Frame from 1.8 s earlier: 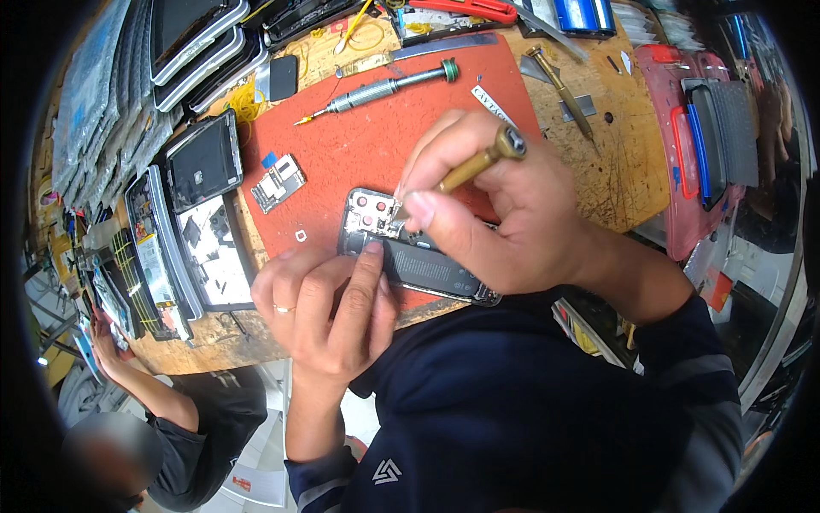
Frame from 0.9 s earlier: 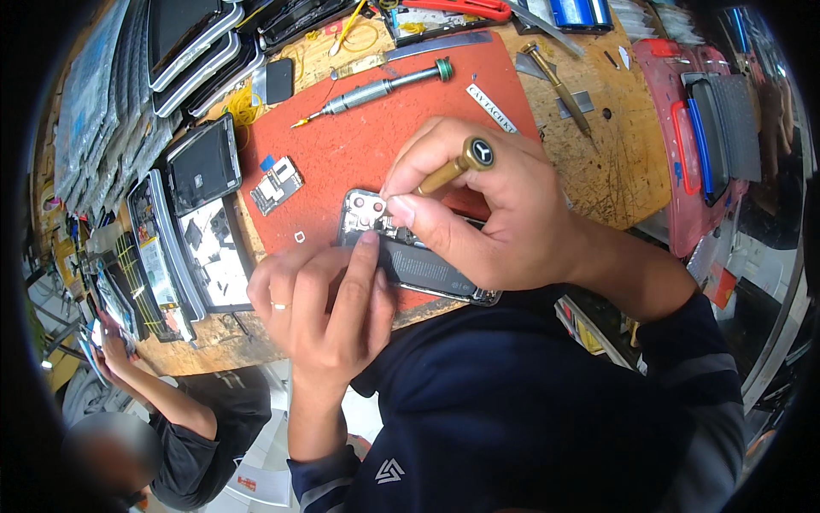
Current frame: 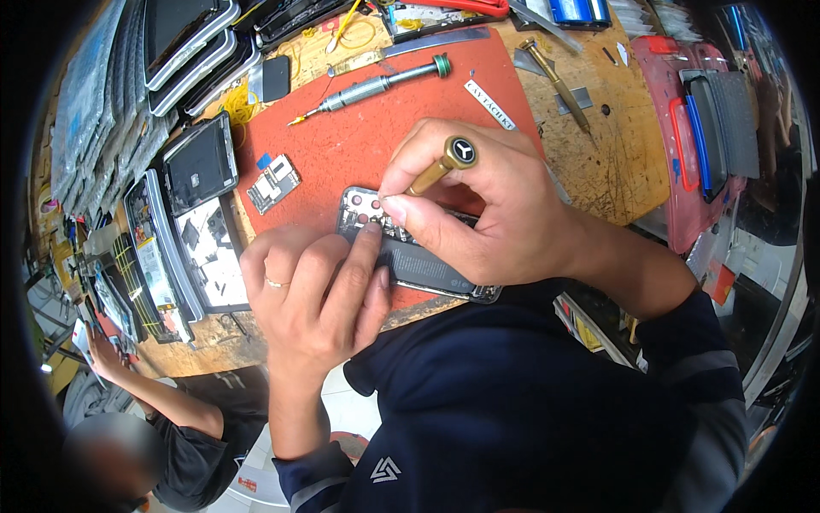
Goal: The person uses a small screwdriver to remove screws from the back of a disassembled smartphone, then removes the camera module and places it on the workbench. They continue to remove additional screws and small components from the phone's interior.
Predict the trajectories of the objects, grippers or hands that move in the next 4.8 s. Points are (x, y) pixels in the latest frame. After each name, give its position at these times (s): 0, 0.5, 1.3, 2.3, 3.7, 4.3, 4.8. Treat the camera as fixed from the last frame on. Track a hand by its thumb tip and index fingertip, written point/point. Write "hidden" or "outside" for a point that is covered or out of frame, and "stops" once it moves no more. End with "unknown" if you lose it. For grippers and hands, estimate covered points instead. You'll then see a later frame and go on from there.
brass precision screwdriver: (432, 174) (434, 171) (421, 165) (425, 186) (426, 190) (431, 179) (445, 175)
left hand: (371, 269)/(370, 233) (355, 277)/(363, 235) (351, 274)/(359, 234) (356, 273)/(367, 229) (352, 261)/(357, 231) (357, 259)/(362, 233) (368, 259)/(368, 234)

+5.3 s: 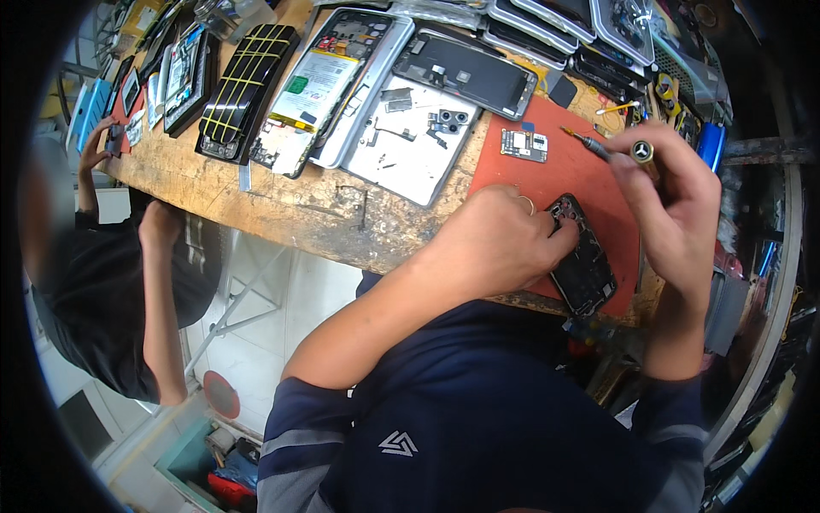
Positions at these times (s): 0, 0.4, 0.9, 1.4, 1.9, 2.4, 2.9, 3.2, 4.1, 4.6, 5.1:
brass precision screwdriver: (644, 164) (389, 168) (495, 122) (547, 176) (477, 214) (605, 228) (605, 219) (549, 210) (535, 210) (537, 207) (531, 202)
opened smartphone chassis: (578, 258) (580, 263) (581, 259) (568, 265) (568, 292) (558, 261) (552, 263) (546, 269) (549, 270) stops
left hand: (539, 250)/(554, 230) (573, 234)/(580, 212) (563, 256)/(559, 234) (542, 278)/(546, 237) (523, 284)/(527, 255) (517, 266)/(539, 227) (513, 264)/(532, 226) (512, 264)/(536, 224) (509, 264)/(534, 225) (523, 269)/(539, 230) (528, 266)/(545, 228)
right hand: (616, 167)/(611, 151) (395, 175)/(382, 163) (485, 138)/(479, 121) (536, 190)/(530, 176) (497, 216)/(494, 205) (605, 229)/(602, 215) (592, 223)/(592, 213) (557, 222)/(553, 215) (563, 218)/(561, 213) (558, 212)/(562, 205) (552, 212)/(559, 202)

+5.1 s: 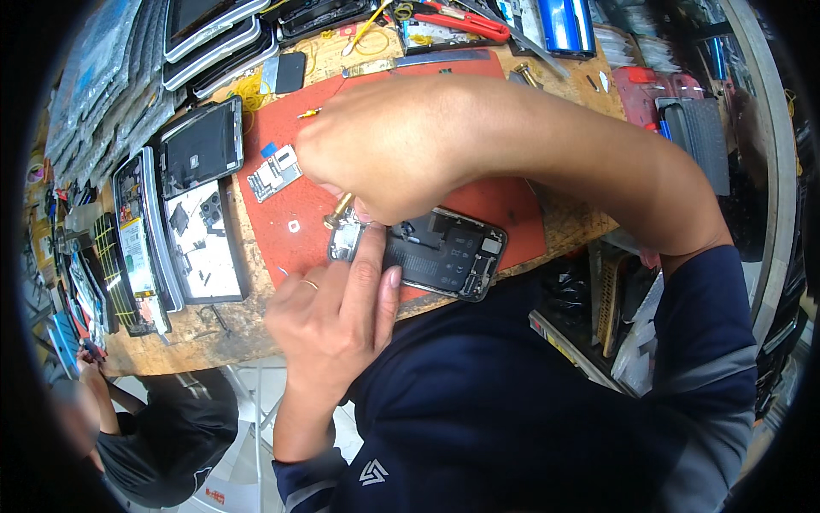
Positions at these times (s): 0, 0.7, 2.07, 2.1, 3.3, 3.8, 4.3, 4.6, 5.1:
brass precision screwdriver: (346, 203) (437, 118) (426, 195) (425, 195) (424, 198) (423, 201) (424, 201) stops
left hand: (387, 267)/(375, 220) (386, 266)/(380, 229) (382, 243)/(377, 229) stops
right hand: (378, 195)/(381, 176) (438, 120)/(411, 77) (433, 206)/(381, 156) (430, 207)/(378, 158) (421, 210)/(371, 166) (420, 211)/(361, 154) (412, 214)/(351, 111) (416, 205)/(369, 96) (417, 206)/(367, 115)

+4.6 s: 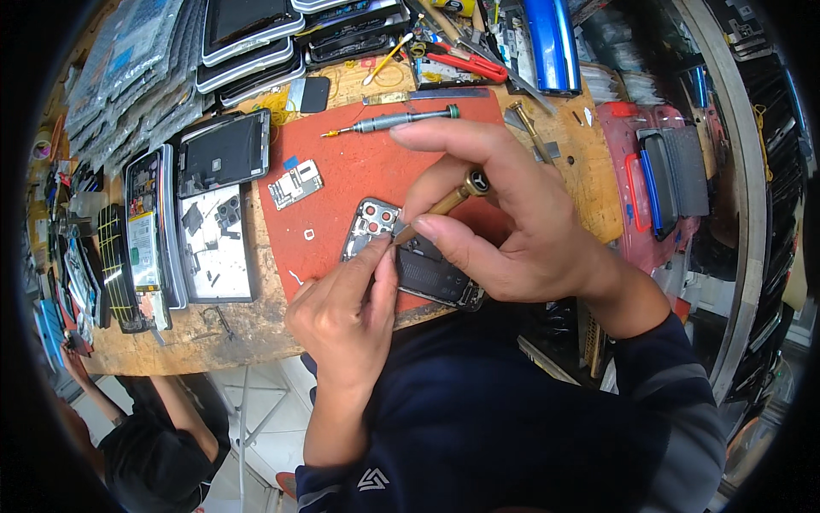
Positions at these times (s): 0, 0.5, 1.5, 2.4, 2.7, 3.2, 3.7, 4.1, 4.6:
opened smartphone chassis: (416, 256) (416, 257) (416, 257) (416, 257) (416, 257) (416, 257) (415, 261) (417, 280) (365, 230)
left hand: (384, 254)/(379, 240) (384, 255)/(379, 242) (388, 254)/(381, 241) (387, 255)/(381, 242) (388, 255)/(381, 241) (392, 260)/(382, 239) (389, 262)/(381, 241) (390, 265)/(378, 271) (391, 267)/(381, 254)
right hand: (426, 218)/(398, 121) (426, 220)/(394, 137) (427, 218)/(392, 151) (422, 219)/(391, 163) (421, 221)/(389, 163) (423, 210)/(387, 164) (408, 228)/(371, 199) (405, 269)/(377, 248) (406, 260)/(385, 231)

